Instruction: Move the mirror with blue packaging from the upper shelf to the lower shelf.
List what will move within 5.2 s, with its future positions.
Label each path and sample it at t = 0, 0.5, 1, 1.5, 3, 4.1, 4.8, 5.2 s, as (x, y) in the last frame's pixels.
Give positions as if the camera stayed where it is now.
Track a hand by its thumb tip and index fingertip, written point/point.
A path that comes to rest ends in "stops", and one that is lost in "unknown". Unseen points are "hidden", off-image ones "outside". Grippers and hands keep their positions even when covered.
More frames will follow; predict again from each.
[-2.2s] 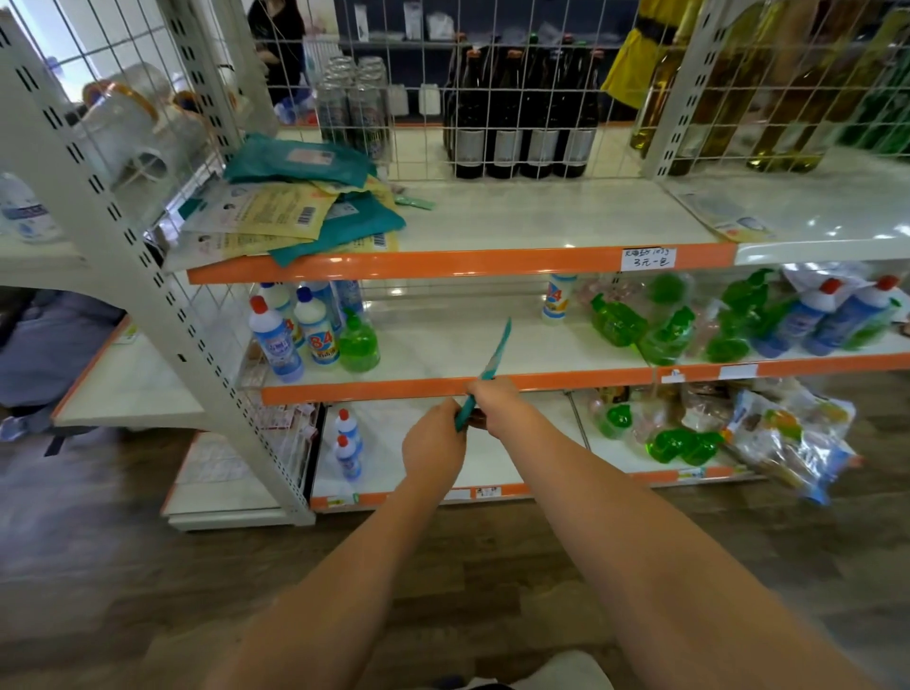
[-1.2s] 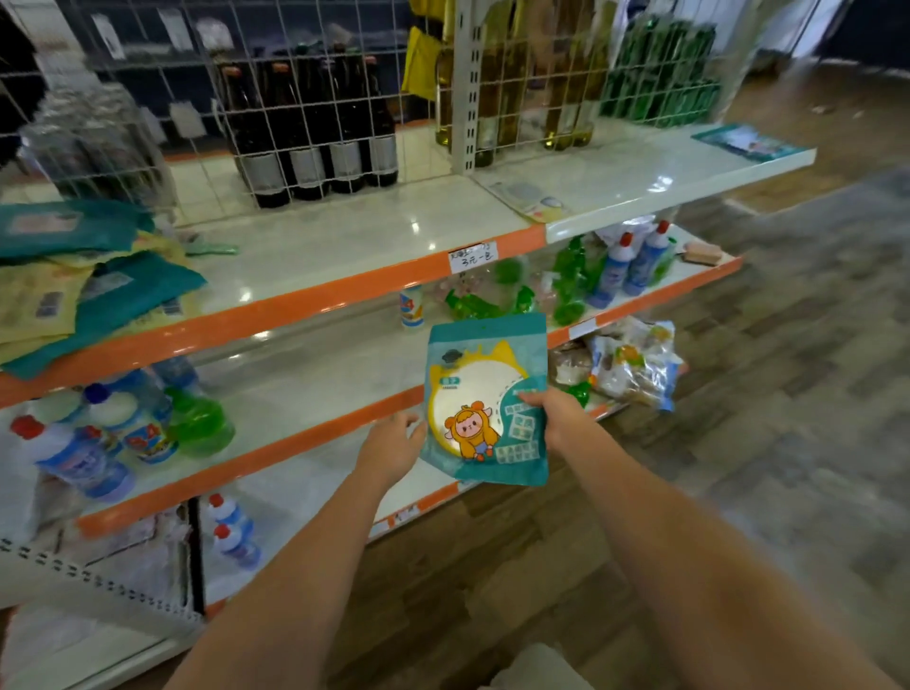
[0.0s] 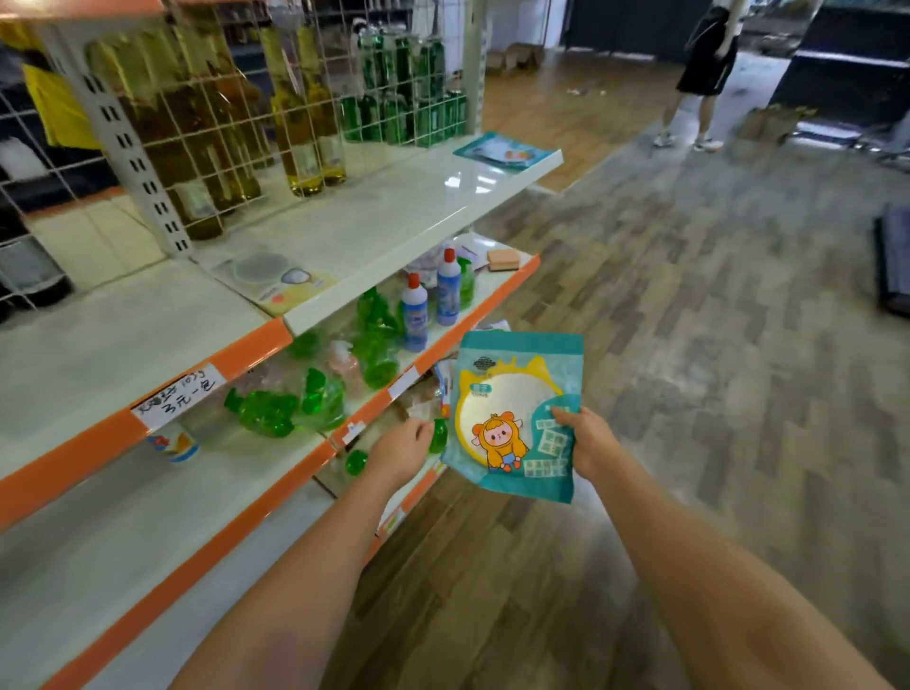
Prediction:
mirror in blue cartoon packaging: (515, 414) (561, 343) (618, 351) (696, 286) (678, 180) (576, 94) (555, 105) (550, 112)
left hand: (430, 417)/(426, 434) (476, 334)/(472, 349) (548, 321)/(542, 334) (624, 269)/(612, 282) (647, 184)/(644, 189) (527, 128)/(519, 134) (496, 153)/(502, 149) (495, 155)/(493, 164)
right hand: (546, 414)/(549, 413) (591, 353)/(591, 351) (648, 358)/(650, 355) (722, 290)/(726, 289) (687, 187)/(687, 189) (567, 122)/(567, 127) (526, 136)/(524, 147) (523, 142)/(522, 152)

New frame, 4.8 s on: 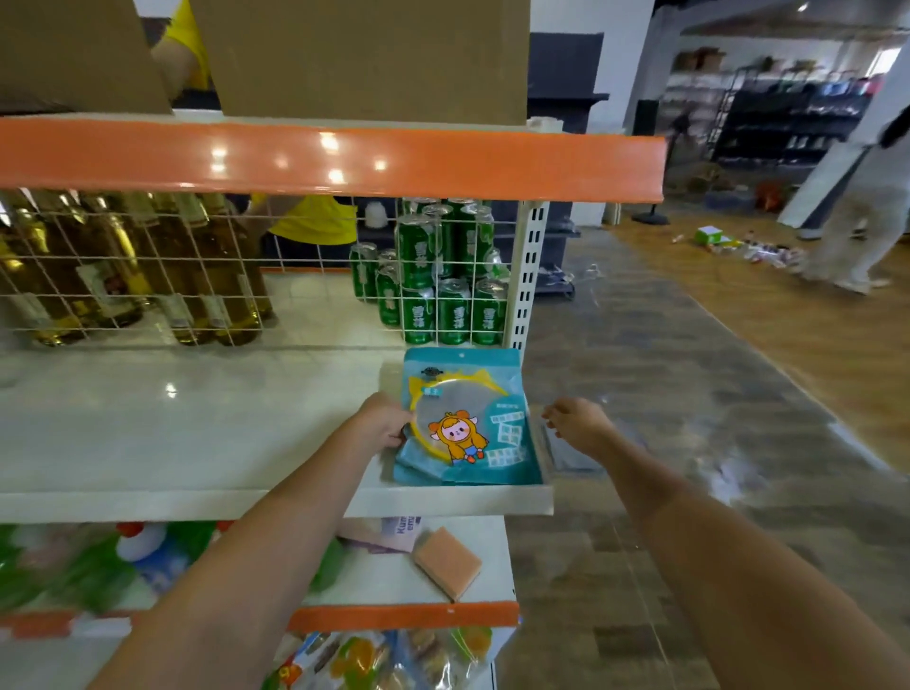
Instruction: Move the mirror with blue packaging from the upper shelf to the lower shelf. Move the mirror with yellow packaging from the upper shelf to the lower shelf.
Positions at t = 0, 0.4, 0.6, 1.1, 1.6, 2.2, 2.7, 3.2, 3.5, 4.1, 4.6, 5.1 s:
mirror in blue cartoon packaging: (464, 415) (475, 418) (478, 420) (477, 429) (477, 429) hidden hidden hidden hidden hidden hidden hidden
left hand: (416, 417)/(411, 418) (416, 418)/(409, 429) (418, 419)/(406, 427) (366, 420)/(344, 411) (232, 521)/(200, 498) outside outside outside outside outside outside outside
right hand: (552, 409)/(546, 423) (545, 415)/(543, 428) (544, 412)/(544, 427) (471, 361)/(477, 367) (274, 474)/(282, 456) outside outside outside outside outside outside outside

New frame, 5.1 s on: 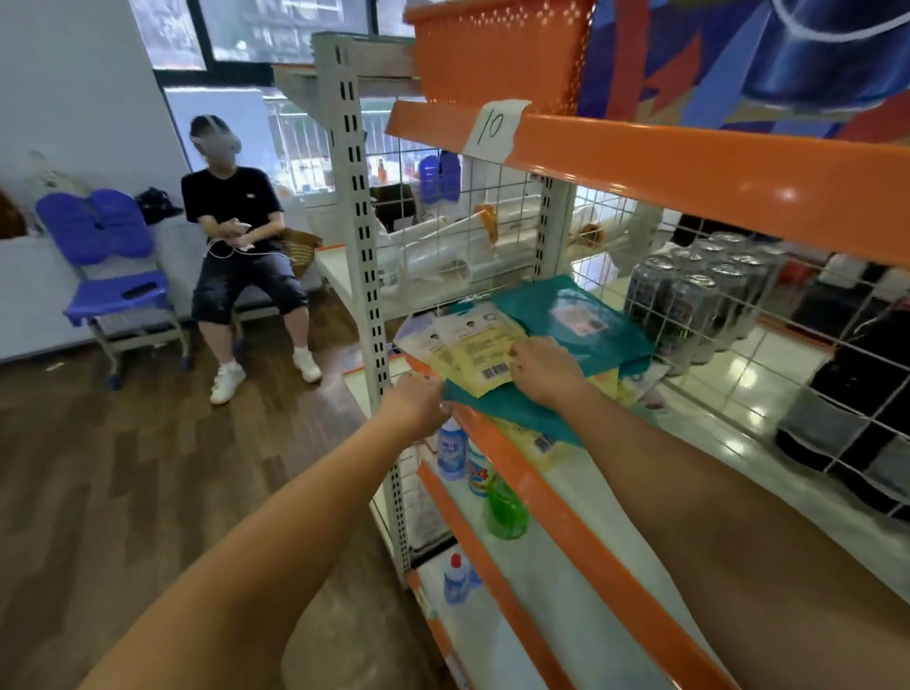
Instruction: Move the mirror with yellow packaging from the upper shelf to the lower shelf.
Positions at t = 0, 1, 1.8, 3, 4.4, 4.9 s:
hand mirror in yellow packaging: (466, 346) (478, 360) (475, 357) (483, 552) (375, 588) (369, 585)
left hand: (450, 402)/(439, 385) (437, 356)/(438, 354) (419, 369)/(421, 364) (424, 505)/(439, 500) (316, 606)/(335, 608) (318, 588)/(333, 591)
right hand: (516, 359)/(519, 361) (490, 338)/(520, 319) (474, 336)/(488, 338) (478, 578)/(499, 554) (365, 611)/(389, 593) (372, 605)/(407, 624)

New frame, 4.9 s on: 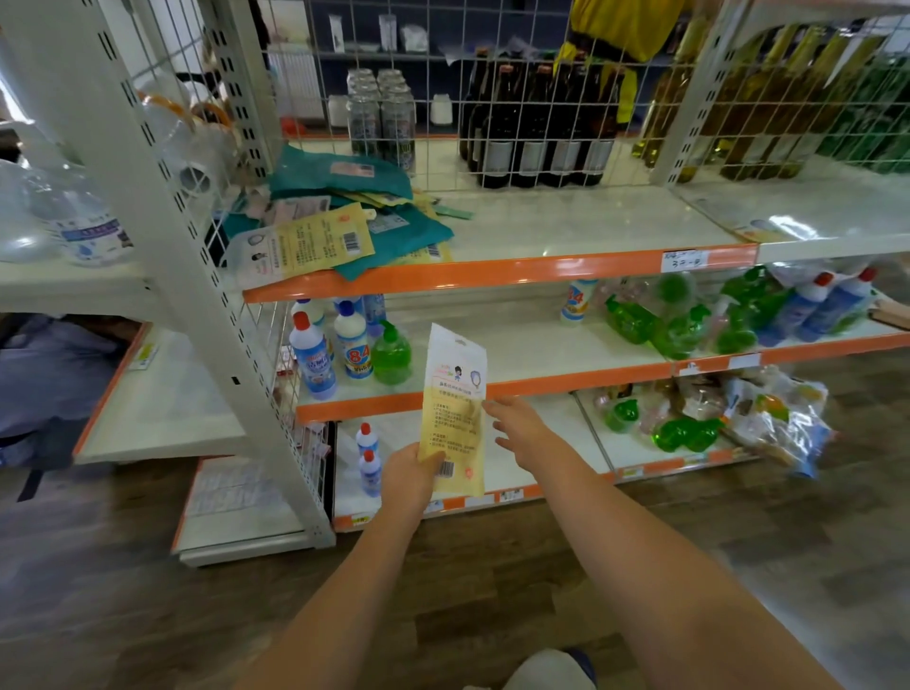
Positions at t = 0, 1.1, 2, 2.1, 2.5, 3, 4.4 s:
hand mirror in yellow packaging: (454, 411) (529, 410) (686, 368) (727, 363) (868, 345) outside (819, 210)
left hand: (437, 450)/(436, 450) (455, 414)/(452, 395) (608, 347)/(609, 340) (643, 343)/(641, 337) (778, 324)/(764, 323) (879, 317)/(858, 319) (773, 202)/(757, 204)
right hand: (479, 399)/(488, 396) (538, 400)/(543, 389) (717, 358)/(712, 354) (755, 354)/(750, 351) (900, 337)/(892, 332) outside (820, 192)/(808, 197)

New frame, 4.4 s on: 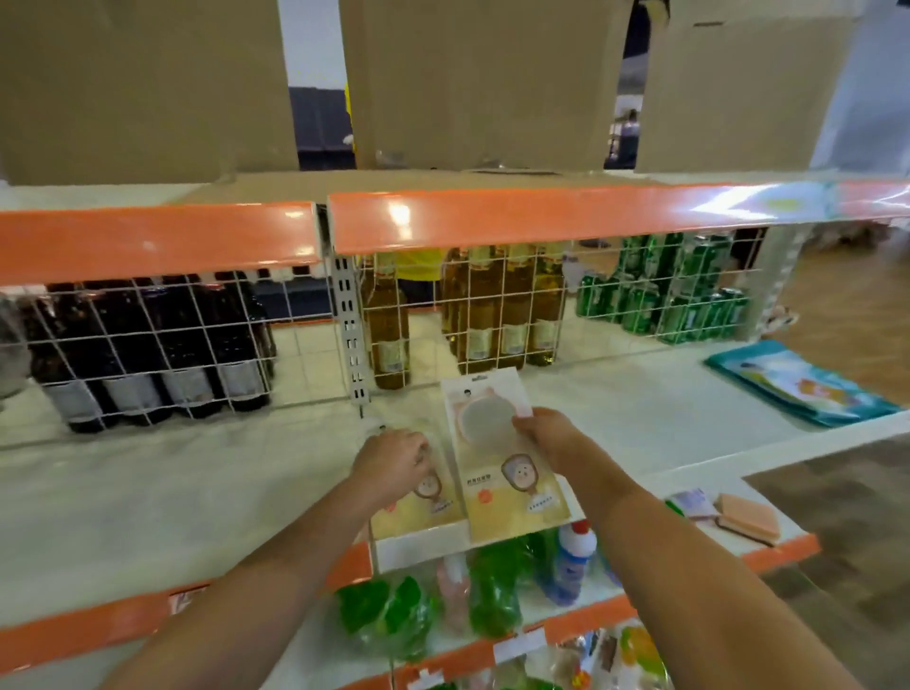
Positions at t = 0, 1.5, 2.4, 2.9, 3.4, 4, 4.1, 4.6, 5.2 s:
hand mirror in yellow packaging: (502, 454) (494, 438) (482, 459) stops
left hand: (426, 451)/(423, 446) (454, 429)/(457, 434) (453, 446)/(438, 440) (407, 445)/(395, 437) (253, 503)/(241, 491) outside outside outside outside
right hand: (512, 422)/(510, 421) (515, 414)/(508, 414) (543, 429)/(530, 422) (469, 431)/(455, 424) (323, 460)/(319, 454) (13, 604)/(15, 589) outside outside outside

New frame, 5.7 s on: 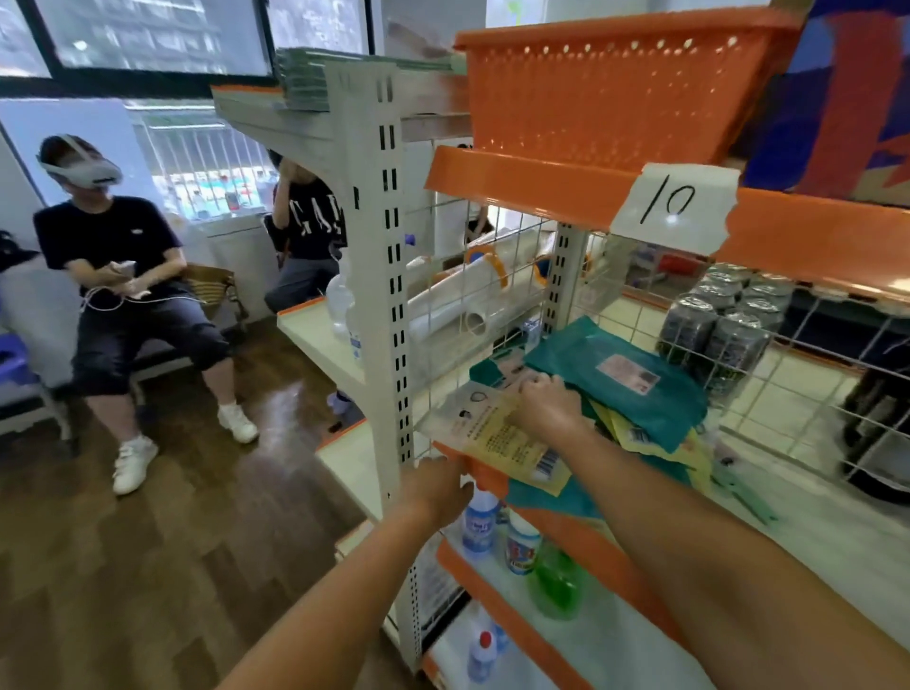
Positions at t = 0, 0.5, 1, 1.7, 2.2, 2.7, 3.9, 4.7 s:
hand mirror in yellow packaging: (500, 434) (498, 453) (510, 463) (697, 629) outside outside hidden hidden
left hand: (471, 478)/(466, 466) (459, 470)/(468, 472) (458, 483)/(458, 499) (590, 622)/(585, 619) outside/(747, 688) outside unknown
right hand: (512, 406)/(523, 383) (503, 418)/(521, 408) (515, 427)/(527, 424) (752, 662)/(738, 631) outside outside unknown

